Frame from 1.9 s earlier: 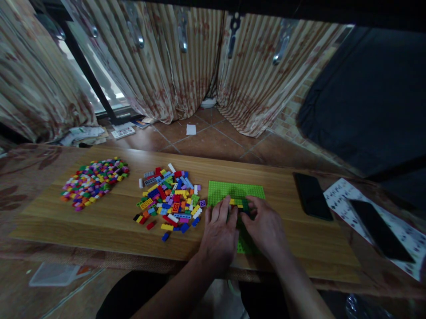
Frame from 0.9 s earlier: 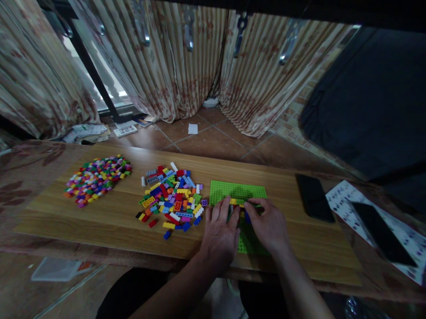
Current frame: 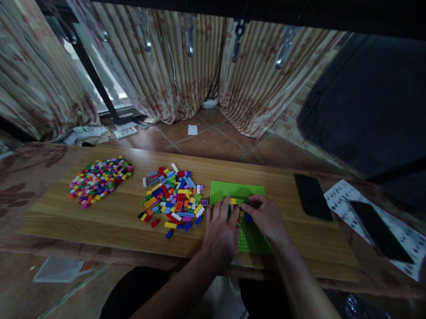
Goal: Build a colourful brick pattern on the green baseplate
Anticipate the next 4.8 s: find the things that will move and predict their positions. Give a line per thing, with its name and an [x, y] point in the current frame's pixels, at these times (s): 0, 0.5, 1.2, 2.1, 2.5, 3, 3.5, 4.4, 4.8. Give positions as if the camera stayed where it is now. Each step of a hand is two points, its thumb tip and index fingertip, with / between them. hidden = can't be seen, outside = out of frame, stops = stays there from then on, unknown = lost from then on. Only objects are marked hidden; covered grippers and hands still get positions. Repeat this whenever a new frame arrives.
lilac square brick: [205, 203] [205, 203] hidden [201, 202] [202, 202] [209, 201] [213, 200] [236, 207] [237, 207]
left hand: [239, 229]/[239, 208] [234, 224]/[236, 206] [212, 205]/[217, 191] [183, 190]/[185, 184] [203, 198]/[204, 192] [212, 199]/[213, 192] [215, 198]/[215, 195] [220, 202]/[223, 194] [226, 204]/[229, 196]
right hand: [242, 203]/[248, 200] [260, 193]/[257, 196] [267, 193]/[262, 193] [204, 203]/[198, 203] [202, 206]/[199, 203] [211, 206]/[206, 200] [214, 204]/[210, 199] [238, 208]/[235, 206] [244, 204]/[242, 200]

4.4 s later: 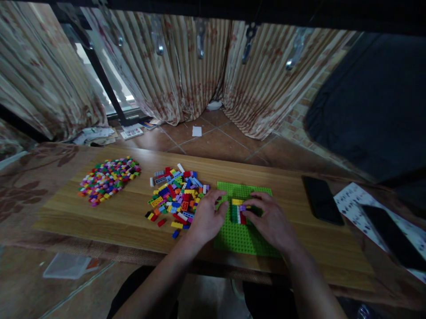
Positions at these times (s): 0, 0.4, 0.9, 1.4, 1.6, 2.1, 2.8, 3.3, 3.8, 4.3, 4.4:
lime green square brick: hidden hidden hidden hidden hidden hidden hidden hidden [203, 199] [213, 199] [214, 199]
left hand: [226, 203]/[229, 195] [232, 205]/[235, 197] [238, 204]/[238, 195] [238, 205]/[240, 198] [238, 205]/[242, 201] [232, 198]/[235, 193] [186, 178]/[188, 173] [186, 185]/[189, 179] [187, 186]/[190, 181] [212, 197]/[214, 195] [213, 197]/[215, 195]
right hand: [244, 210]/[241, 207] [251, 206]/[249, 202] [247, 203]/[251, 194] [245, 204]/[249, 197] [245, 205]/[248, 197] [256, 195]/[255, 194] [231, 200]/[224, 199] [209, 202]/[196, 193] [203, 200]/[199, 193] [209, 203]/[211, 198] [210, 204]/[212, 197]

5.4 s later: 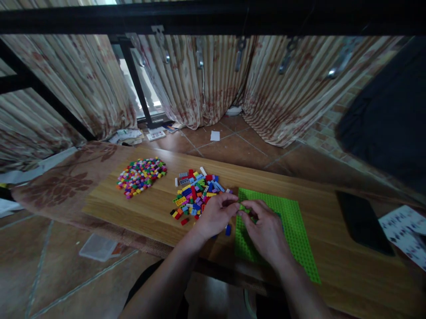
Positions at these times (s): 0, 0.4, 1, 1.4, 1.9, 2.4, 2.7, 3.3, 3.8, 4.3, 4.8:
lime green square brick: [242, 207] [258, 198] [263, 198] [270, 198] [263, 198] [268, 205] [259, 213] stops
left hand: [241, 206]/[242, 203] [245, 237]/[243, 244] [234, 224]/[232, 233] [225, 286]/[222, 288] [205, 245]/[209, 246] [238, 224]/[240, 224] [249, 213]/[251, 212] [253, 214]/[256, 210] stops
right hand: [242, 211]/[239, 206] [257, 201]/[261, 199] [263, 201]/[265, 195] [269, 201]/[271, 197] [263, 201]/[265, 195] [270, 208]/[268, 204] [262, 216]/[258, 212] [277, 209]/[273, 205] [267, 213]/[272, 203] [265, 212]/[269, 203] [266, 211]/[269, 205]

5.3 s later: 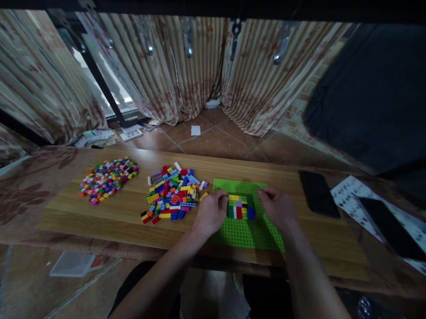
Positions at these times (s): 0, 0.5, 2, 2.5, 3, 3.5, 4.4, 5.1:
narrow white brick: [202, 185] [202, 185] [202, 185] [202, 185] [202, 185] [201, 187] [190, 191] [188, 188]
tiny lilac brick: [206, 184] [206, 184] [206, 184] [206, 184] [206, 184] [204, 189] [192, 193] [199, 193]
left hand: [225, 199]/[230, 196] [228, 202]/[231, 199] [208, 192]/[215, 188] [197, 191]/[204, 191] [172, 178]/[175, 174] [127, 178]/[131, 175] [191, 195]/[192, 195] [190, 192]/[194, 183]
right hand: [260, 191]/[256, 192] [252, 199]/[251, 203] [269, 194]/[266, 194] [260, 193]/[258, 193] [213, 193]/[207, 187] [203, 189]/[201, 185] [191, 195]/[193, 189] [199, 195]/[196, 194]

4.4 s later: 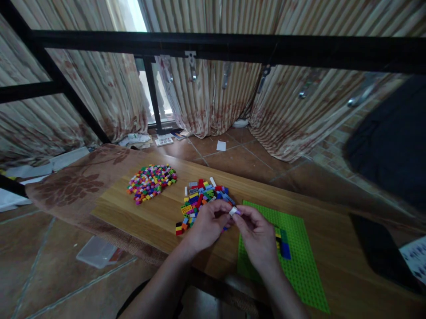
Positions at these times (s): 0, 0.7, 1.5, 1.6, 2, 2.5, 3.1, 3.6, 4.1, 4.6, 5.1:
narrow white brick: [233, 211] [230, 207] [213, 194] [211, 190] [220, 199] [245, 214] [263, 228] [265, 232] [263, 236] [262, 240] [261, 241]
left hand: [237, 216]/[237, 217] [234, 212]/[237, 203] [220, 197]/[218, 192] [217, 196]/[216, 191] [228, 201]/[226, 196] [255, 221]/[252, 214] [269, 235]/[269, 232] [272, 240]/[271, 236] [261, 236]/[265, 234] [263, 242]/[266, 241] [264, 243]/[264, 241]
right hand: [235, 215]/[235, 209] [242, 217]/[236, 215] [233, 225]/[231, 221] [234, 224]/[230, 221] [236, 222]/[230, 216] [301, 213]/[298, 208] [287, 230]/[280, 223] [274, 238]/[266, 232] [271, 239]/[265, 239] [270, 239]/[260, 235] [267, 237]/[264, 242]

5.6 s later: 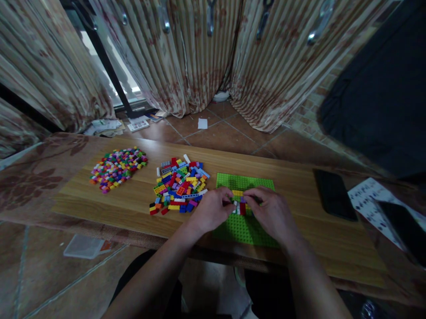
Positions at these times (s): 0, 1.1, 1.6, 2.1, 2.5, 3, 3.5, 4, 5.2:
narrow white brick: [235, 206] [236, 206] [248, 205] [250, 209] stops
left hand: [234, 208]/[236, 200] [231, 208]/[235, 199] [230, 201]/[235, 200] [246, 206]/[250, 210] [247, 206]/[249, 212] [250, 208]/[251, 214] [249, 207]/[249, 212] [249, 205]/[248, 213] [163, 166]/[168, 173]
right hand: [247, 196]/[243, 199] [236, 210]/[237, 208] [249, 209]/[249, 204] [253, 214]/[250, 206] [253, 214]/[251, 205] [262, 208]/[259, 203] [255, 201]/[255, 201] [260, 194]/[260, 198] [209, 195]/[202, 193]

